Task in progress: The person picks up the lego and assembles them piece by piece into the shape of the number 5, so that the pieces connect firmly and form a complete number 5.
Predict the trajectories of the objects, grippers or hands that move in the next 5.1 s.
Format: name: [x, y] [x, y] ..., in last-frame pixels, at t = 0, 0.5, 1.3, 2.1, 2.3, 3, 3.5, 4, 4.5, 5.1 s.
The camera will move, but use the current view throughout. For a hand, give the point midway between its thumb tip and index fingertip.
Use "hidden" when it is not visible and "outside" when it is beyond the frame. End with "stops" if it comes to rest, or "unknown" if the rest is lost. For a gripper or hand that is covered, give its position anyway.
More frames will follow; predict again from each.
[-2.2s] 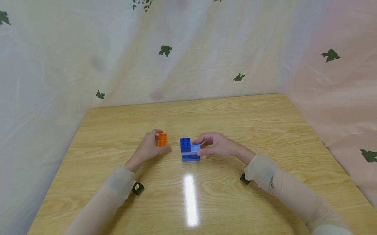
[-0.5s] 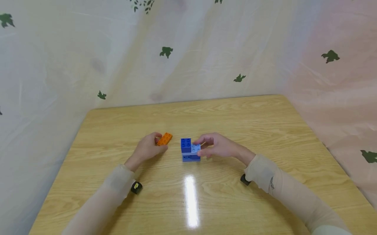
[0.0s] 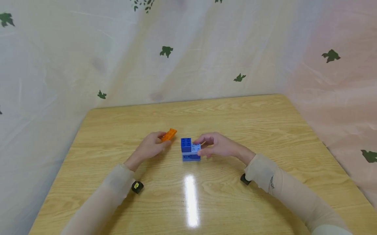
orange flat lego brick: [169, 135] [179, 131] [190, 138] [191, 140] stops
left hand: [170, 138] [179, 135] [188, 141] stops

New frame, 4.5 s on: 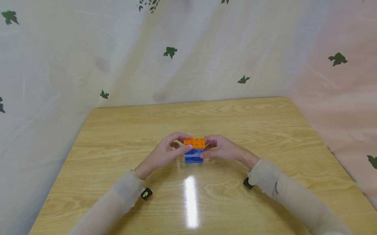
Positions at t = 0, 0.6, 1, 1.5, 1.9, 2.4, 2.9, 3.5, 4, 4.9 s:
orange flat lego brick: [194, 142] [194, 142] [194, 142] [194, 143] [194, 143] [195, 143] [195, 143] [194, 139] [193, 129] [187, 126]
blue lego brick assembly: [194, 155] [194, 155] [194, 155] [195, 155] [195, 155] [195, 155] [195, 155] [195, 154] [195, 147] [189, 143]
left hand: [192, 143] [192, 143] [192, 143] [188, 143] [190, 146] [189, 147] [190, 147] [190, 145] [188, 136] [183, 131]
right hand: [200, 153] [200, 152] [199, 149] [203, 141] [204, 141] [203, 141] [203, 141] [203, 138] [201, 129] [195, 128]

